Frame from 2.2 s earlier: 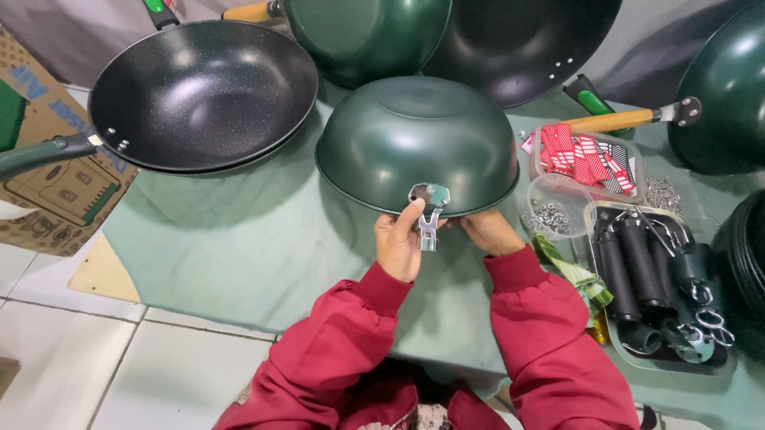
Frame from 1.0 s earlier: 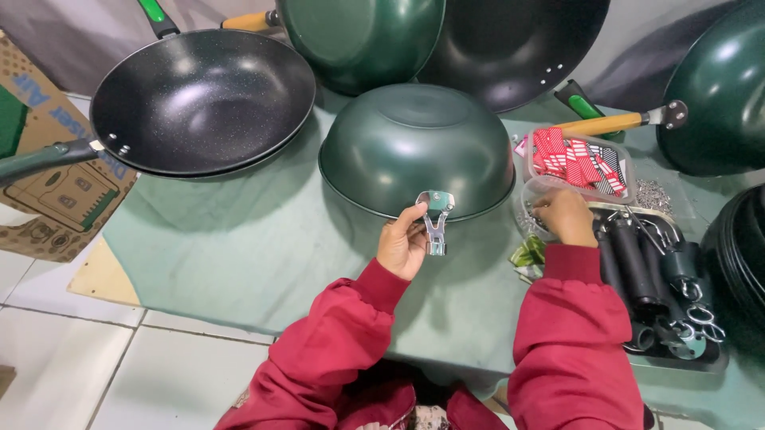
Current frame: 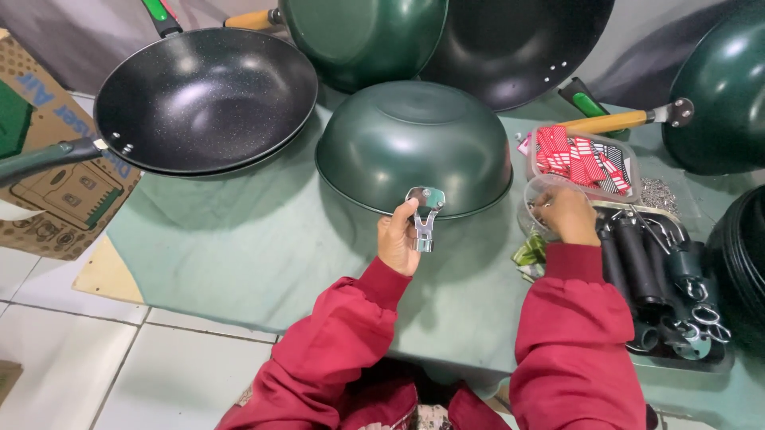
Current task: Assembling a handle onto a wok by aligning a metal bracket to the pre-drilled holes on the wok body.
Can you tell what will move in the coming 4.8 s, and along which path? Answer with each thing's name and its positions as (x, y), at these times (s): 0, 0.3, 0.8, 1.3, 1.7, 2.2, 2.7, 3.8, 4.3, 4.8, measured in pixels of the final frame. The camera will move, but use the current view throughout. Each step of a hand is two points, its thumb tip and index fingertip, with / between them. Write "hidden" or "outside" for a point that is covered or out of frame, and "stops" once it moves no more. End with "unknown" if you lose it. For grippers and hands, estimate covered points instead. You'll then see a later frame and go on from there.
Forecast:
small steel nut: hidden hidden hidden hidden (560, 172) (440, 206) (439, 206) (439, 209) (436, 209) (443, 208)
right hand: (538, 212)/(538, 206) (559, 201)/(551, 197) (549, 203)/(549, 201) (549, 207)/(553, 206) (555, 174)/(560, 172) (444, 206)/(444, 204) (442, 205)/(441, 202) (444, 206)/(442, 201) (440, 203)/(441, 200) (448, 208)/(449, 209)

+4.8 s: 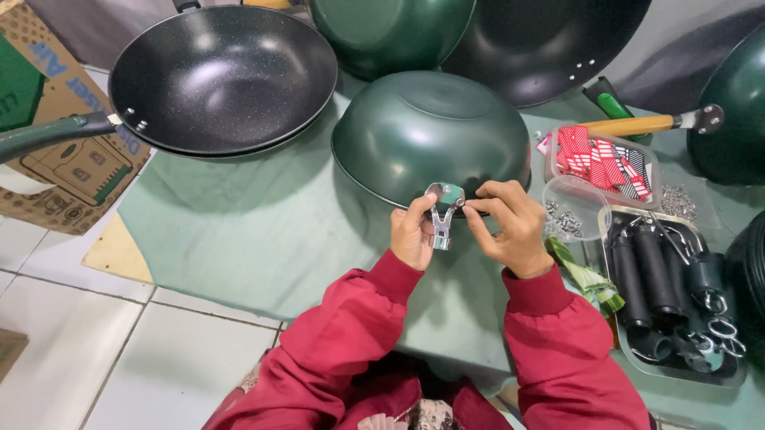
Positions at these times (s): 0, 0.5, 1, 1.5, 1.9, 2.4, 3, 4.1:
left hand: (433, 204)/(436, 208) (432, 202)/(434, 208) (433, 200)/(434, 207) (433, 200)/(438, 209) (434, 203)/(437, 212) (435, 200)/(438, 209) (444, 194)/(452, 208) (435, 193)/(447, 194)
right hand: (467, 203)/(468, 204) (493, 203)/(467, 204) (500, 202)/(465, 193) (500, 203)/(468, 201) (495, 204)/(463, 201) (471, 200)/(459, 198) stops

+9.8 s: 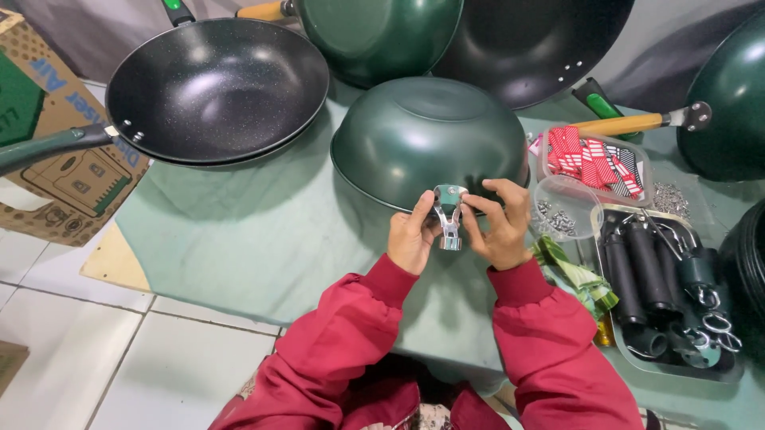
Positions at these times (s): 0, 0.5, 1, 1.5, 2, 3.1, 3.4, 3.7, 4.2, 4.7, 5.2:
left hand: (435, 191)/(446, 204) (438, 195)/(448, 201) (438, 196)/(449, 200) (440, 197)/(450, 200) (442, 203)/(450, 207) (428, 197)/(430, 196) (430, 196)/(432, 195) (440, 199)/(439, 190) (440, 200)/(434, 189) (442, 201)/(434, 188) (439, 204)/(429, 192)
right hand: (466, 204)/(467, 196) (469, 201)/(472, 194) (467, 203)/(471, 195) (557, 167)/(559, 169) (545, 212)/(544, 206) (493, 247)/(484, 245) (439, 207)/(430, 203) (433, 205)/(425, 202) (455, 239)/(448, 237) (469, 289)/(461, 287) (445, 215)/(438, 212)

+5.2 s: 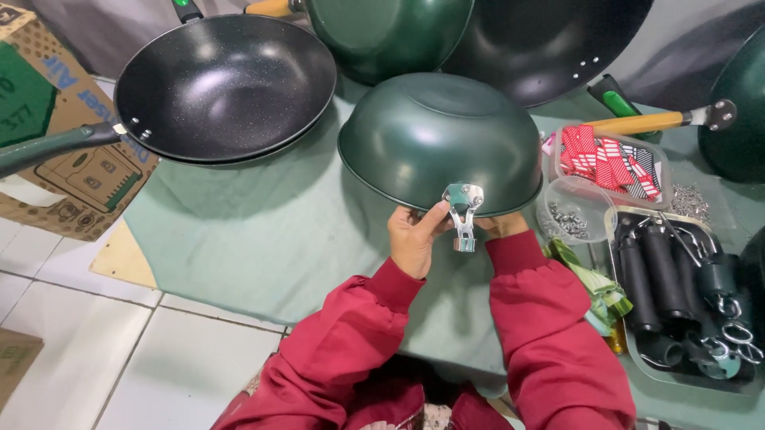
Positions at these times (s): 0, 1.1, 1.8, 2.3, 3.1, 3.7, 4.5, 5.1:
small steel nut: hidden hidden hidden (504, 195) (436, 208) stops
left hand: (447, 205)/(437, 192) (445, 205)/(436, 196) (444, 207)/(436, 199) (445, 209)/(436, 202) stops
right hand: (453, 215)/(445, 213) (571, 208)/(562, 203) (553, 212)/(556, 210) (499, 203)/(501, 187) (440, 207)/(439, 203) (441, 205)/(441, 204) (460, 203)/(440, 205) (479, 200)/(445, 201)

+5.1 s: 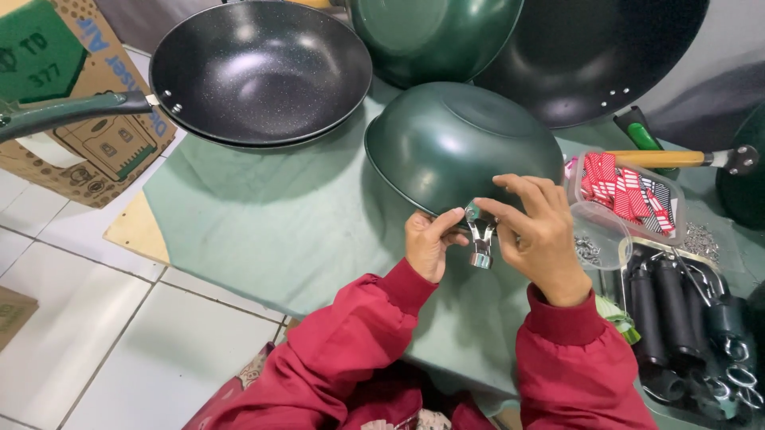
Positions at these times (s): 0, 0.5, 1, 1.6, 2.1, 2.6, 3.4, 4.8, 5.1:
right hand: (512, 209)/(479, 207) (508, 212)/(475, 211) (510, 213)/(478, 206) (511, 213)/(481, 211) (477, 210)/(477, 208) (474, 211)/(479, 208) (474, 212)/(478, 208) (473, 212)/(479, 210) (483, 211)/(483, 209)

